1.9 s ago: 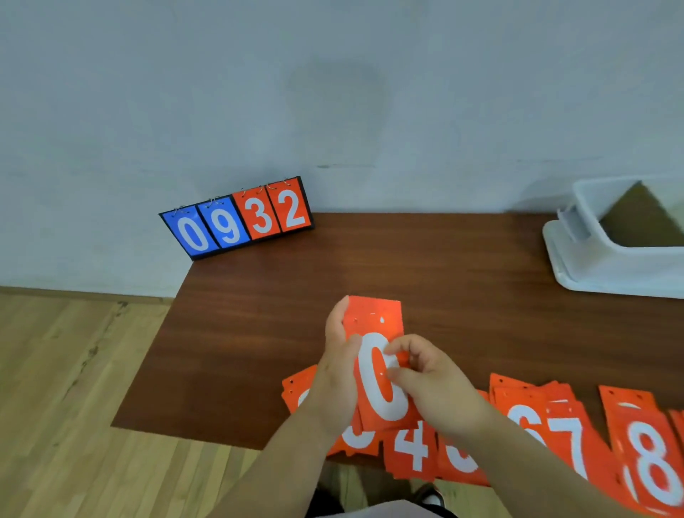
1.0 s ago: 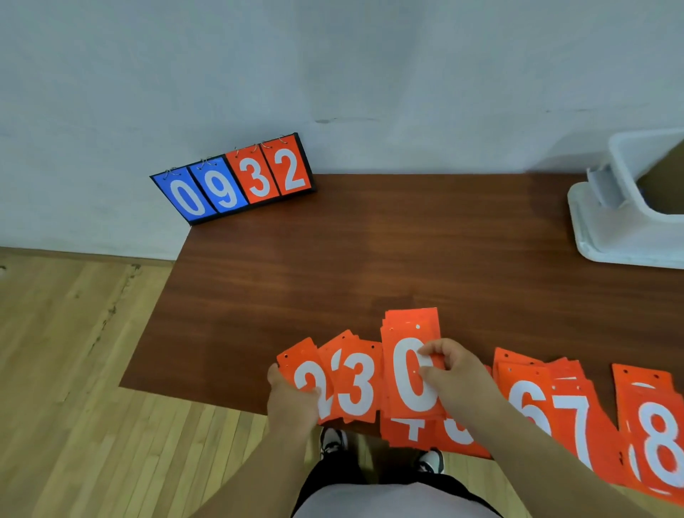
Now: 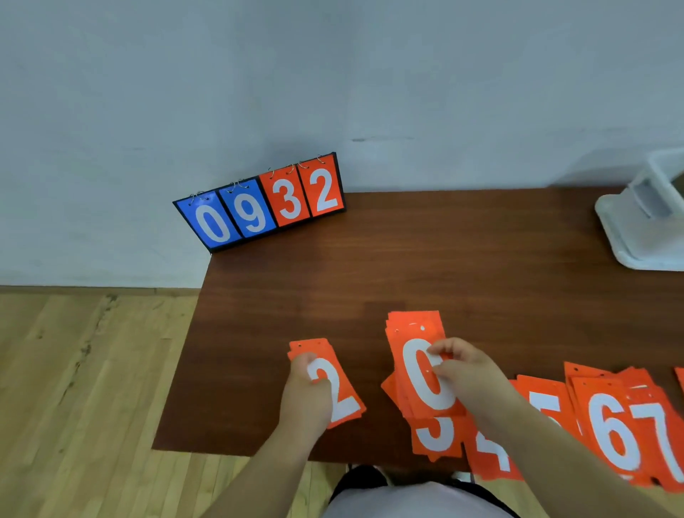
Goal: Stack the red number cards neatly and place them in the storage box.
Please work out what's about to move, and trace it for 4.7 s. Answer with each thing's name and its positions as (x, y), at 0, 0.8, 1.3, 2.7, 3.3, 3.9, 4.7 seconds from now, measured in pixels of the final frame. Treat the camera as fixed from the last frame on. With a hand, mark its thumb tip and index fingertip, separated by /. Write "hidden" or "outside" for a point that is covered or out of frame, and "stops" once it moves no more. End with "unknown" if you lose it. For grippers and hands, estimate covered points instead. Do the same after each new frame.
stack of red number cards with 0 on top: (425, 366) (523, 387) (568, 416) (561, 390) (658, 430) (603, 400) outside
pile of red number 3 cards: (432, 431) (432, 410) (428, 412) hidden hidden hidden hidden
pile of red number 4 cards: (492, 451) (492, 451) (492, 451) (492, 451) (498, 435) (535, 398) hidden
pile of red number 5 cards: (545, 406) (545, 406) (545, 406) (545, 406) (545, 406) (545, 406) (567, 421)
left hand: (317, 379)/(315, 351) (421, 401)/(374, 362) (443, 430)/(387, 388) (483, 394)/(436, 351) (518, 449)/(468, 387) (540, 384)/(550, 366) (572, 439)/(514, 369)
right hand: (435, 364)/(425, 352) (529, 391)/(529, 379) (576, 417)/(573, 405) (571, 396)/(572, 382) (666, 427)/(666, 416) (610, 395)/(604, 382) outside

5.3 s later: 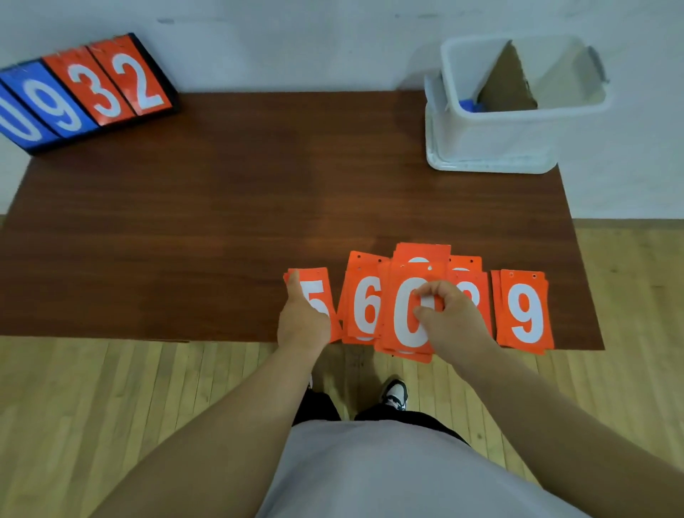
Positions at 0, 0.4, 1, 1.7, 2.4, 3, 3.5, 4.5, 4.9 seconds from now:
stack of red number cards with 0 on top: (415, 303) (378, 278) (339, 256) (496, 295) (503, 307) (417, 242) (485, 294) (519, 279) (459, 251)
pile of red number 5 cards: (313, 304) (267, 279) (259, 247) hidden hidden hidden hidden hidden hidden
pile of red number 6 cards: (364, 300) (364, 300) (364, 300) (371, 302) (368, 295) (356, 243) hidden hidden hidden
pile of red number 7 cards: (406, 307) (406, 307) (406, 307) (406, 307) (406, 307) (406, 307) (401, 294) (380, 291) (395, 260)
left hand: (321, 313)/(288, 270) (270, 280)/(252, 244) (276, 219)/(288, 203) (379, 292)/(339, 258) (363, 289)/(339, 258) (354, 238)/(351, 201) (409, 256)/(382, 224) (381, 277)/(379, 248) (402, 235)/(412, 202)
right hand: (420, 301)/(416, 290) (386, 274)/(384, 267) (341, 264)/(344, 250) (502, 305)/(502, 287) (510, 312)/(507, 298) (422, 252)/(421, 235) (487, 303)/(488, 285) (526, 283)/(522, 269) (465, 256)/(463, 243)

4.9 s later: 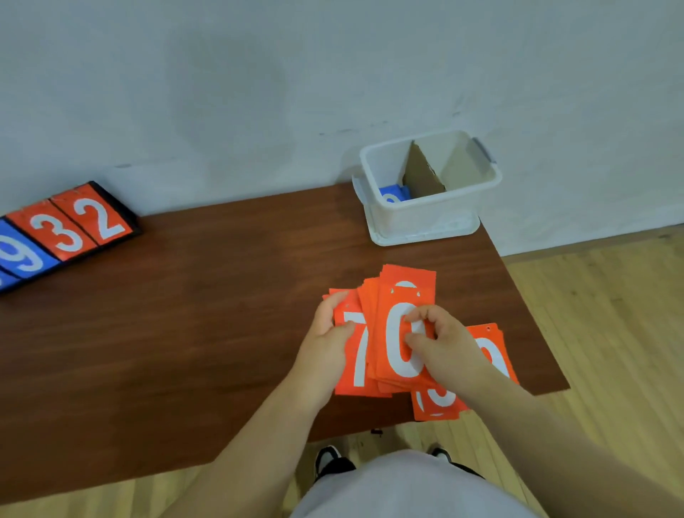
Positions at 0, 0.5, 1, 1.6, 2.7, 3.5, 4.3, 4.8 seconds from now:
stack of red number cards with 0 on top: (404, 330) (489, 344) (549, 369) (541, 363) (467, 330) (610, 387) (599, 383) (546, 338)
pile of red number 8 cards: (438, 399) (438, 399) (443, 368) (446, 372) (416, 358) hidden hidden hidden
pile of red number 9 cards: (492, 354) (492, 354) (492, 354) (492, 354) (492, 354) (495, 364) (493, 362) (439, 350)
left hand: (351, 324)/(353, 293) (412, 338)/(375, 313) (435, 377)/(407, 323) (438, 377)/(407, 327) (408, 339)/(394, 308) (517, 369)/(463, 328) (498, 367)/(480, 324) (432, 348)/(429, 316)
right hand: (410, 333)/(405, 322) (493, 355)/(492, 339) (556, 375)/(552, 359) (547, 364)/(542, 351) (475, 338)/(464, 324) (625, 400)/(615, 379) (615, 392)/(602, 373) (553, 347)/(551, 328)

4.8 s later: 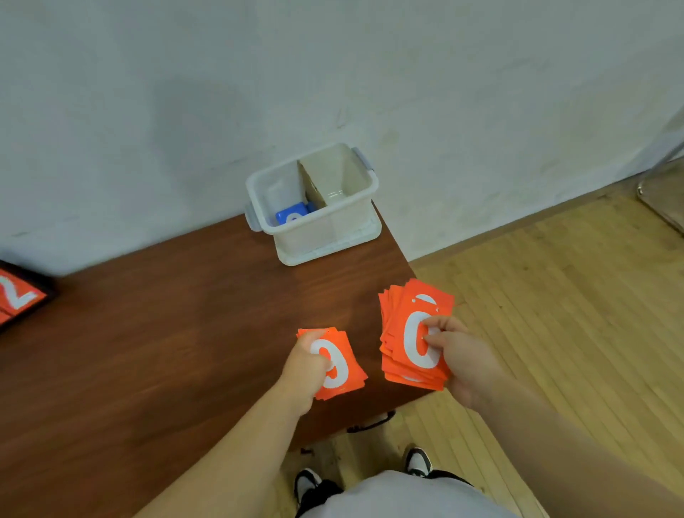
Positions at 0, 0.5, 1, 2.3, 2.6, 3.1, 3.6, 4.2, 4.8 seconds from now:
stack of red number cards with 0 on top: (418, 335) (290, 326) (202, 306) (243, 304) (251, 307) (251, 306) (251, 302) (251, 267) (329, 168)
left hand: (327, 363)/(325, 330) (248, 304)/(232, 279) (164, 309)/(97, 277) (196, 306)/(196, 286) (201, 311)/(202, 291) (208, 305)/(204, 281) (212, 302)/(213, 286) (201, 252)/(208, 224) (275, 160)/(273, 130)
right hand: (427, 342)/(420, 326) (288, 322)/(276, 320) (185, 316)/(203, 271) (230, 294)/(223, 281) (239, 297)/(235, 275) (232, 300)/(229, 279) (234, 295)/(234, 283) (246, 247)/(243, 242) (356, 148)/(349, 136)

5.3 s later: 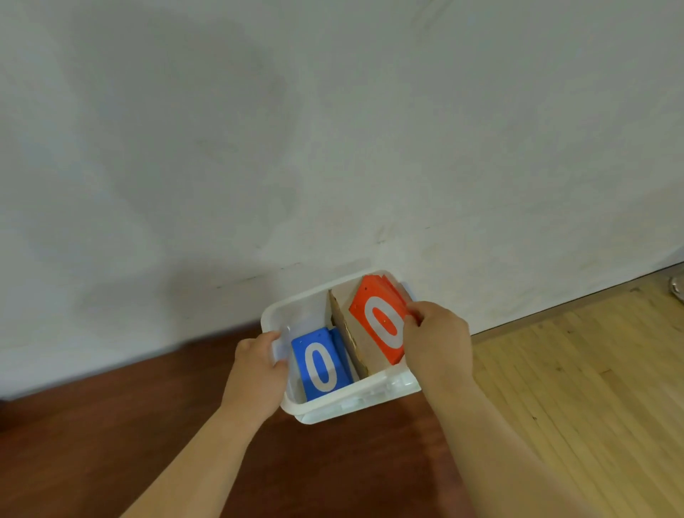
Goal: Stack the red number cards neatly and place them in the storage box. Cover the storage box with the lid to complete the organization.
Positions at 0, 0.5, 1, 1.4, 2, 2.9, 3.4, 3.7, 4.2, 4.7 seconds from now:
stack of red number cards with 0 on top: (382, 318) (374, 337) outside stops
white plastic storage box: (340, 344) (342, 345) (346, 346) (331, 386) outside stops
white plastic box lid: (358, 404) (358, 404) (358, 404) (358, 404) (358, 404) (355, 361) (353, 358) (340, 339) (304, 371) outside
left hand: (282, 354)/(278, 326) (282, 352)/(276, 324) (285, 354)/(279, 325) (241, 405)/(239, 364) outside (311, 395)/(290, 358) (314, 363)/(279, 345) (271, 314)/(257, 321) (194, 379)/(202, 358) outside/(186, 494)
right hand: (414, 312)/(405, 308) (392, 341)/(397, 327) (419, 322)/(416, 302) (415, 350)/(421, 326) outside/(419, 495) (410, 384)/(420, 357) (395, 352)/(414, 332) (414, 312)/(412, 313) (409, 343)/(383, 345) outside/(375, 489)

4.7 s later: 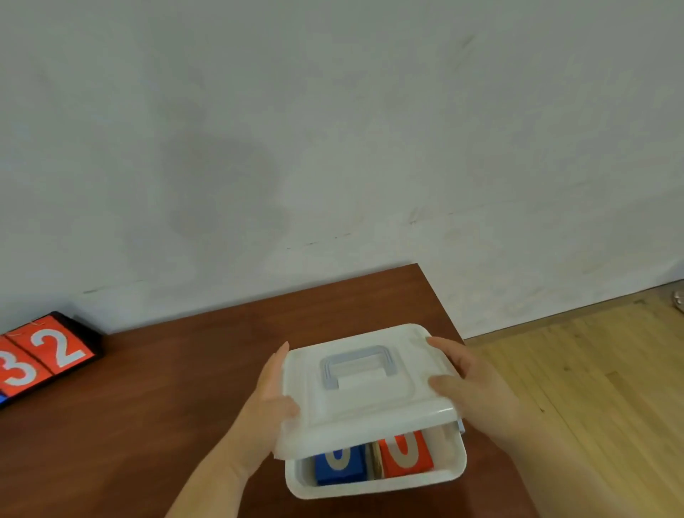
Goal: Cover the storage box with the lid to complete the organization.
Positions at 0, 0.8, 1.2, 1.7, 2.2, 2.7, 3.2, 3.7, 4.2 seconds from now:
white plastic box lid: (366, 389) (372, 423) (378, 415) (380, 414) (379, 413) (378, 415) (368, 405) stops
left hand: (304, 410)/(296, 346) (412, 480)/(397, 401) (410, 472)/(396, 396) (415, 469)/(396, 394) (415, 465)/(395, 393) (340, 402)/(327, 384) (305, 424)/(269, 397) (305, 424)/(277, 390) (302, 424)/(286, 386)
right hand: (430, 384)/(422, 343) (440, 422)/(442, 386) (443, 422)/(452, 379) (459, 402)/(446, 380) (449, 401)/(443, 374) (406, 391)/(403, 357) (326, 414)/(328, 369) stops

